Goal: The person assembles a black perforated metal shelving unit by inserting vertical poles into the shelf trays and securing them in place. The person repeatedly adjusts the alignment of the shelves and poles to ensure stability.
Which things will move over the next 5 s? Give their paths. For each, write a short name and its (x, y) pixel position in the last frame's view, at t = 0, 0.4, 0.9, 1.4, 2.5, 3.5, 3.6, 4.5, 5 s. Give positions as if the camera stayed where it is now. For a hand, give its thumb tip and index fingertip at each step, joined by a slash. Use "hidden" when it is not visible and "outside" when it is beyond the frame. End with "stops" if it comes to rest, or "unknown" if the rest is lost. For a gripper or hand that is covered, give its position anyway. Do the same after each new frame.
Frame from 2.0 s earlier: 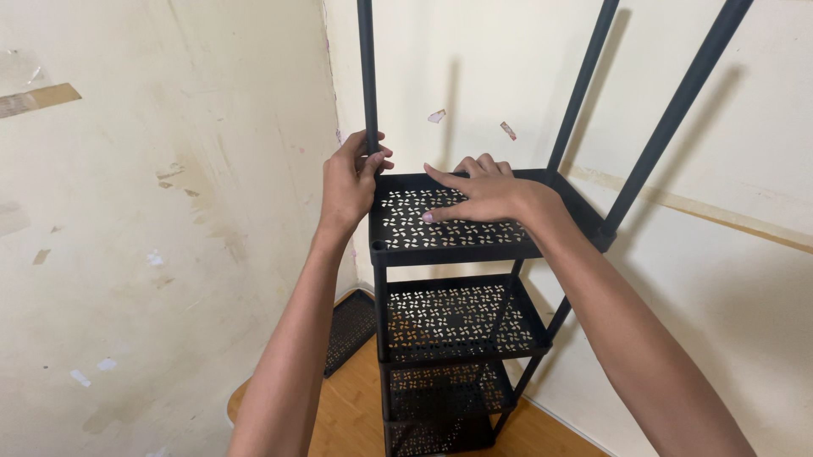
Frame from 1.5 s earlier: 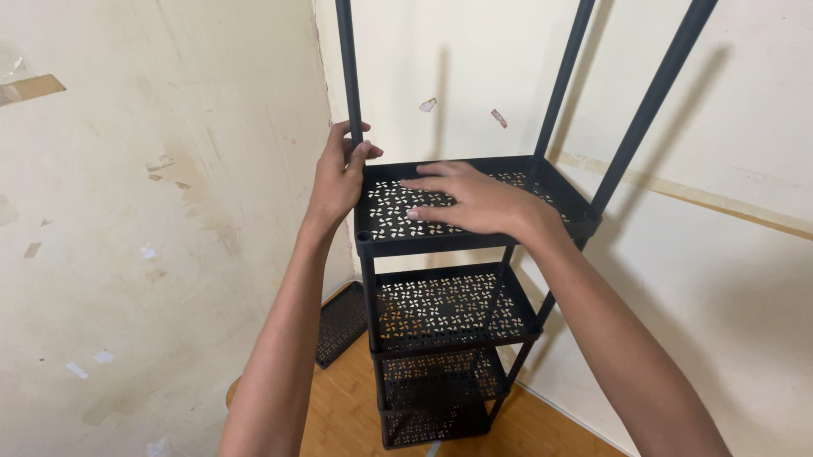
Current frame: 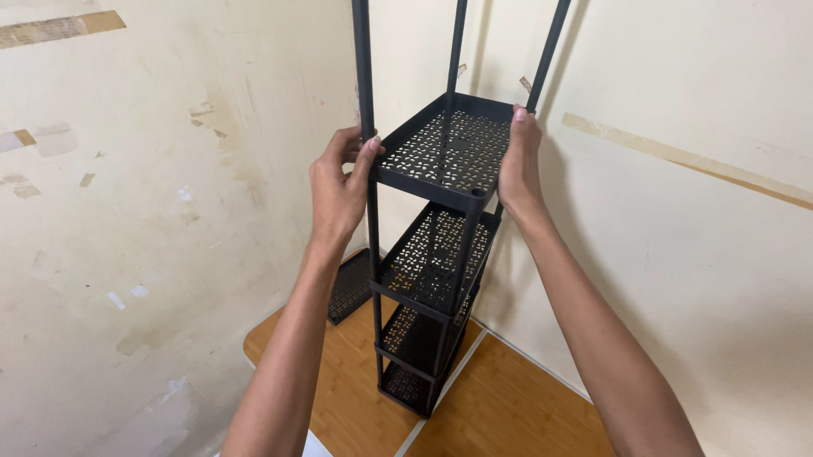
black perforated shelving unit: (438, 222) (452, 220) (461, 209) (449, 202) (459, 206) (457, 207) stops
left hand: (376, 140)/(372, 131) (408, 148)/(422, 152) (442, 146)/(448, 150) (426, 139)/(434, 132) (431, 135)/(439, 103) (432, 135)/(439, 102) (426, 138)/(431, 111) (425, 141)/(418, 112) (420, 146)/(421, 123)
right hand: (522, 118)/(518, 112) (514, 138)/(503, 144) (522, 122)/(511, 122) (464, 144)/(468, 150) (465, 147)/(481, 142) (470, 144)/(474, 148) (468, 145)/(471, 149) (466, 147)/(473, 152) (463, 142)/(476, 136)

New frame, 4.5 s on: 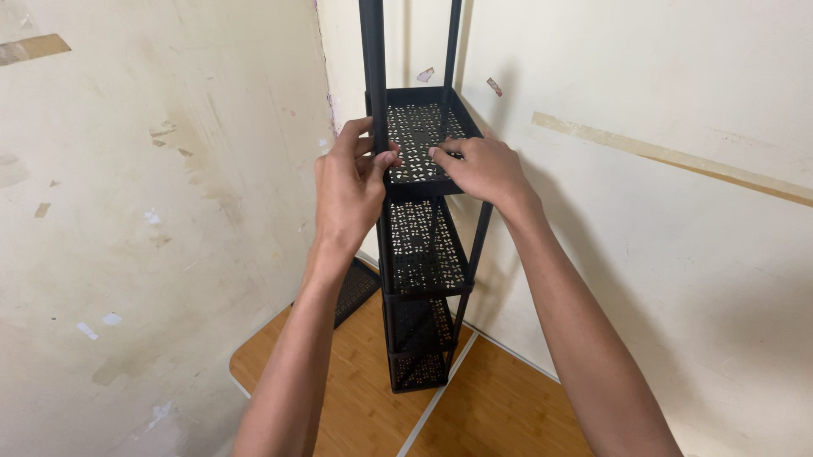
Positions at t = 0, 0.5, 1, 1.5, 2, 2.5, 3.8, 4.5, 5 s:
left hand: (387, 154)/(379, 124) (382, 159)/(382, 135) (384, 159)/(380, 133) (391, 162)/(379, 141) (389, 162)/(384, 141) (387, 162)/(390, 147) (395, 164)/(384, 154) (394, 167)/(391, 141) (401, 167)/(387, 152)
right hand: (434, 155)/(443, 159) (430, 150)/(445, 142) (429, 152)/(454, 137) (429, 151)/(452, 139) (431, 152)/(452, 145) (431, 154)/(450, 145) (435, 156)/(445, 155) stops

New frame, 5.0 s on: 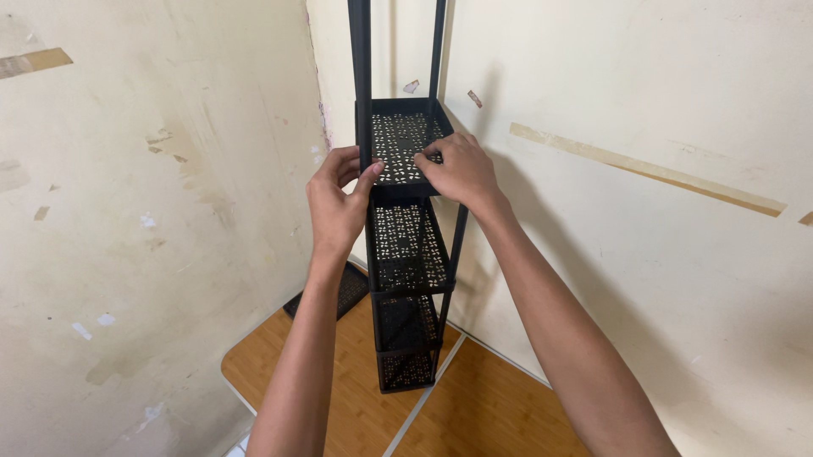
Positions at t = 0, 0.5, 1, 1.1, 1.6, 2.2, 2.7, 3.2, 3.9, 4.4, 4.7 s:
black perforated shelving unit: (408, 221) (410, 221) (410, 221) (410, 222) (410, 223) (410, 218) (402, 219) (400, 218) (393, 225) stops
left hand: (379, 165)/(366, 152) (379, 165)/(368, 150) (374, 165)/(369, 151) (378, 168)/(376, 158) (377, 177)/(371, 164) (378, 186)/(399, 149) (374, 169)/(376, 155) (401, 183)/(402, 168) (407, 159)/(394, 164) stops
right hand: (419, 159)/(428, 157) (421, 159)/(429, 157) (420, 160)/(430, 159) (419, 159)/(430, 159) (421, 159)/(428, 159) (423, 203)/(430, 183) (425, 205)/(441, 177) (455, 194)/(462, 157) (484, 104)/(472, 118) (473, 94)/(476, 132) (476, 107)/(477, 125)

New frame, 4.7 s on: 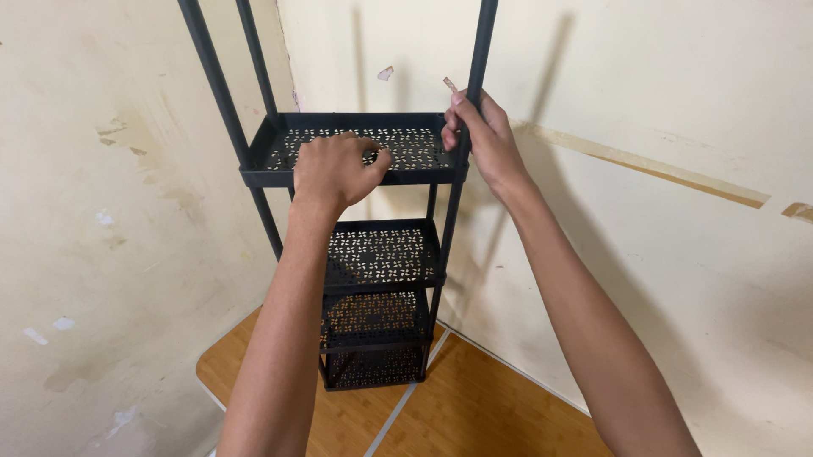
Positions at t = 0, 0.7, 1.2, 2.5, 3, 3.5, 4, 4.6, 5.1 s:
left hand: (382, 152)/(373, 154) (374, 160)/(369, 157) (372, 157)/(366, 157) (371, 158)/(365, 157) (370, 158)/(365, 157) (371, 152)/(365, 165) (369, 152)/(364, 176) (371, 151)/(367, 174) (369, 152)/(367, 170)
right hand: (455, 97)/(457, 116) (453, 143)/(453, 128) (450, 151)/(460, 139) (442, 155)/(461, 150) (444, 158)/(459, 152) (441, 141)/(466, 142) (449, 143)/(455, 137) (452, 154)/(458, 143) (445, 154)/(462, 148)

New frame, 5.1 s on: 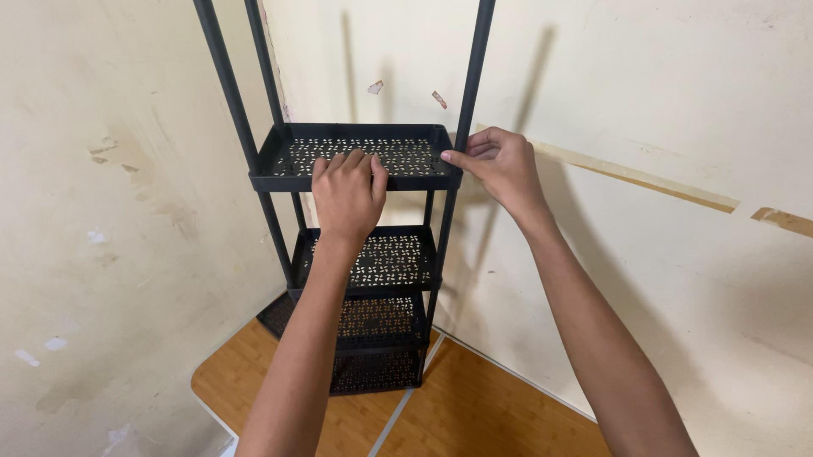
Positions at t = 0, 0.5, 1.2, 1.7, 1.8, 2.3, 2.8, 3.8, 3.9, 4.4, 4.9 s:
left hand: (374, 156)/(372, 173) (374, 158)/(370, 180) (375, 158)/(370, 178) (375, 159)/(370, 177) (374, 158)/(369, 177) (375, 159)/(371, 179) (374, 158)/(370, 179) (375, 156)/(371, 177) (375, 157)/(372, 176) (377, 156)/(374, 173) (267, 149)/(209, 121)

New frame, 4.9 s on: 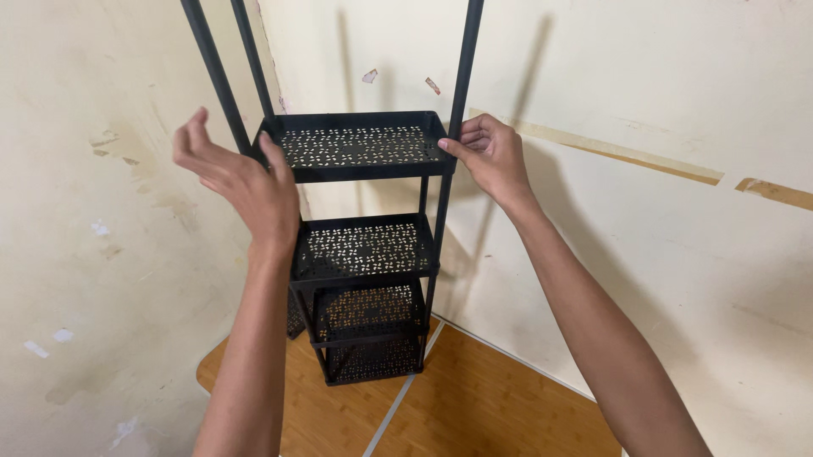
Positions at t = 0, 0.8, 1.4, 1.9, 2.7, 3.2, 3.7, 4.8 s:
black perforated shelving unit: (363, 218) (362, 221) (362, 223) (361, 222) (365, 223) (364, 224) (362, 223) (367, 240)
left hand: (258, 141)/(200, 114) (253, 132)/(255, 139) (354, 150)/(349, 164) (352, 150)/(346, 171) (350, 150)/(345, 168) (347, 152)/(344, 173) (347, 151)/(343, 175) (345, 183)/(354, 185)
right hand: (443, 143)/(454, 138) (446, 140)/(454, 134) (447, 145)/(448, 132) (442, 144)/(456, 138) (441, 144)/(454, 137) (438, 145)/(455, 140) (441, 153)/(453, 139) (434, 149)/(428, 128)

